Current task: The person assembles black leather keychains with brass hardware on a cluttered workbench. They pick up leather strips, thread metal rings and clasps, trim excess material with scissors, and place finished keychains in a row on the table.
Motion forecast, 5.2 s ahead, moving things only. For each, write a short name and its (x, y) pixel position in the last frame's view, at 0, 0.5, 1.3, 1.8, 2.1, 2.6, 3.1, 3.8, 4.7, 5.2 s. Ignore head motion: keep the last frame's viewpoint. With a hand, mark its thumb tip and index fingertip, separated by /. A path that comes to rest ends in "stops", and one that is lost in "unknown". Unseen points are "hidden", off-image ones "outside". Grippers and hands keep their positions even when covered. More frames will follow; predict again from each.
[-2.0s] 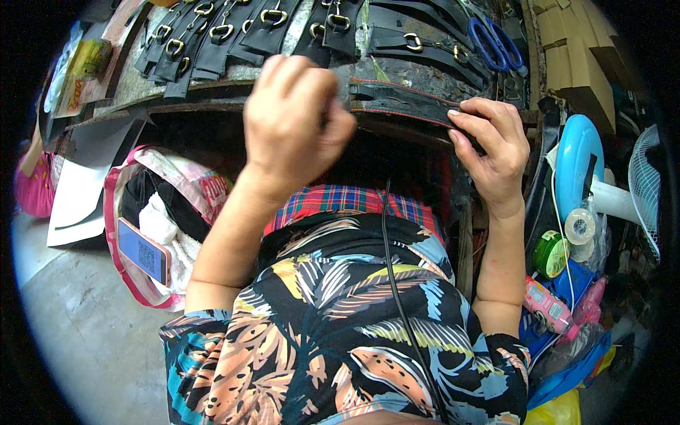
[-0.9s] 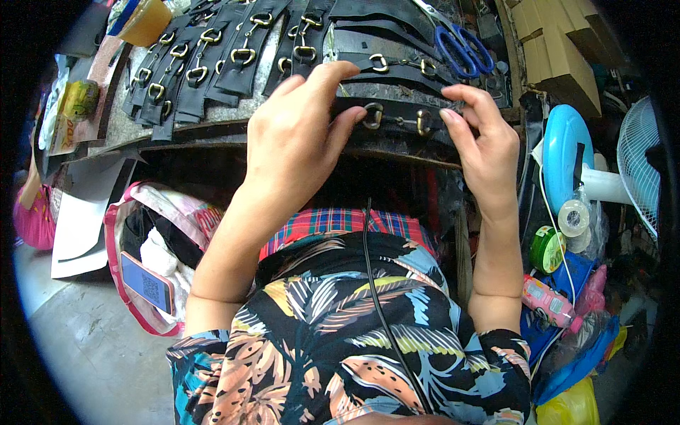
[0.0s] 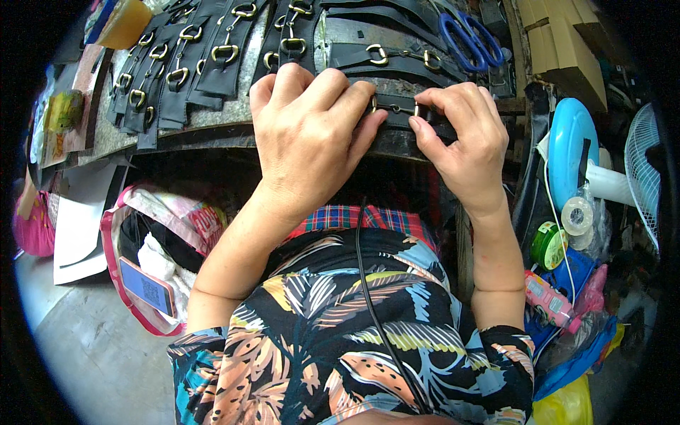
wide black leather strap with brass horsebit: (394, 108) (395, 111) (397, 110) (402, 102) (398, 103) (401, 99) (404, 94) (421, 129) (404, 108) (411, 126)
left hand: (375, 115)/(369, 90) (334, 134)/(364, 109) (361, 159)/(381, 120) (351, 116)/(364, 92) (390, 115)/(388, 108) (386, 113)/(390, 100) (386, 132)/(391, 100) (359, 156)/(381, 130) (338, 140)/(358, 120) (374, 176)/(389, 144)
right hand: (416, 118)/(423, 99) (426, 134)/(422, 101) (447, 129)/(446, 115) (446, 117)/(453, 107) (407, 137)/(415, 112) (401, 137)/(402, 119) (400, 139)/(399, 122) (416, 152)/(431, 99) (462, 125)/(463, 112) (465, 142)/(462, 130)

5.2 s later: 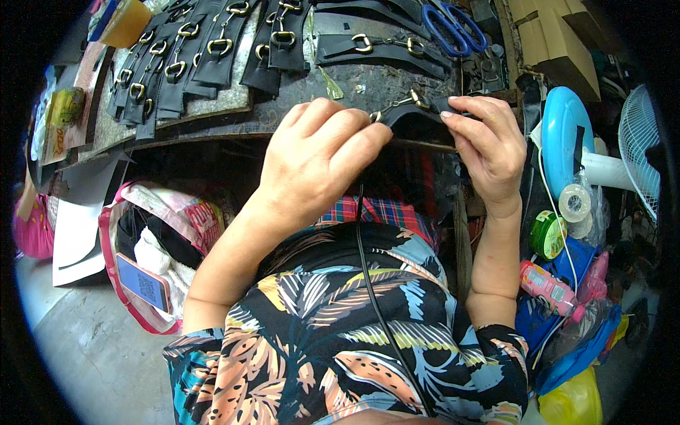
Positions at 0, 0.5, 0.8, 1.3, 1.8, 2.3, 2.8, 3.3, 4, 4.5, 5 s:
wide black leather strap with brass horsebit: (398, 110) (381, 101) (379, 103) (382, 102) (375, 102) (381, 105) (352, 115) (380, 108) stops
left hand: (364, 161)/(376, 126) (336, 138)/(359, 112) (348, 133)/(361, 109) (363, 129)/(394, 104) (310, 116)/(315, 100) (315, 118)/(316, 87) (334, 114)/(328, 101) (321, 105)/(325, 80) (325, 124)/(345, 101) (359, 120)/(370, 96) (340, 94)/(346, 70)
right hand: (453, 127)/(449, 113) (444, 118)/(432, 99) (413, 110)/(407, 93) (453, 112)/(452, 101) (431, 115)/(444, 88) (440, 109)/(449, 91) (365, 120)/(368, 102) (396, 97)/(394, 69) (430, 121)/(430, 102) (405, 114)/(405, 99) (448, 79)/(449, 69)

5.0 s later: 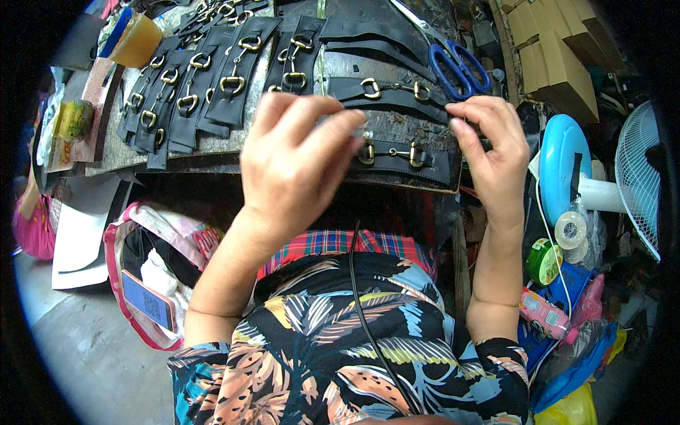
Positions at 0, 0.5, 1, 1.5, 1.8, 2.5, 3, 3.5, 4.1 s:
narrow black leather strap with brass horsebit: (397, 87) (395, 86) (394, 101) (406, 106) (397, 105) (381, 117) (382, 129) (382, 127) (364, 142)
left hand: (348, 138)/(355, 117) (341, 107)/(345, 87) (331, 108)/(335, 92) (331, 111)/(334, 92) (326, 108)/(335, 73) (318, 141)/(333, 126) (301, 146)/(309, 126) (316, 129)/(321, 124) (350, 137)/(346, 134)
right hand: (451, 123)/(452, 112) (447, 101)/(450, 84) (442, 118)/(444, 105) (453, 118)/(455, 109) (446, 111)/(446, 95) (445, 125)/(447, 109) (448, 129)/(451, 120) (427, 133)/(421, 117) (372, 141)/(376, 134)

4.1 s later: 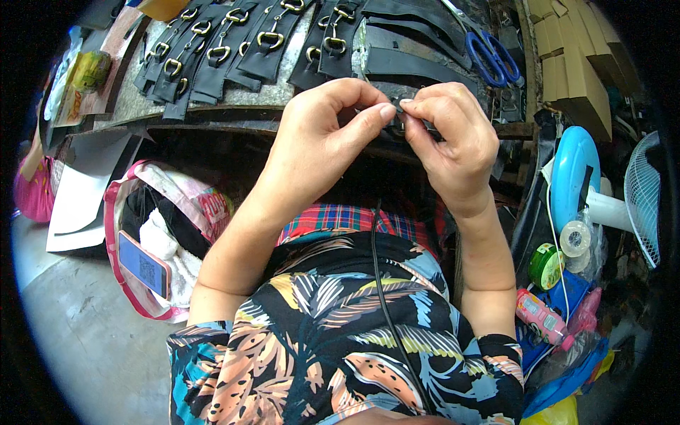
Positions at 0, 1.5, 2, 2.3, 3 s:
narrow black leather strap with brass horsebit: (397, 115) (399, 106) (400, 99) (399, 100) (426, 100)
blue-handled scissors: (476, 35) (472, 149) (434, 187) (430, 186) (511, 155)
left hand: (385, 107)/(380, 105) (371, 96)/(377, 95) (368, 97)/(374, 97) (369, 100)/(374, 100) (402, 103)/(403, 95)
right hand: (405, 115)/(412, 108) (482, 199)/(472, 163) (487, 245)/(435, 240) (464, 239)/(436, 242) (524, 209)/(492, 198)

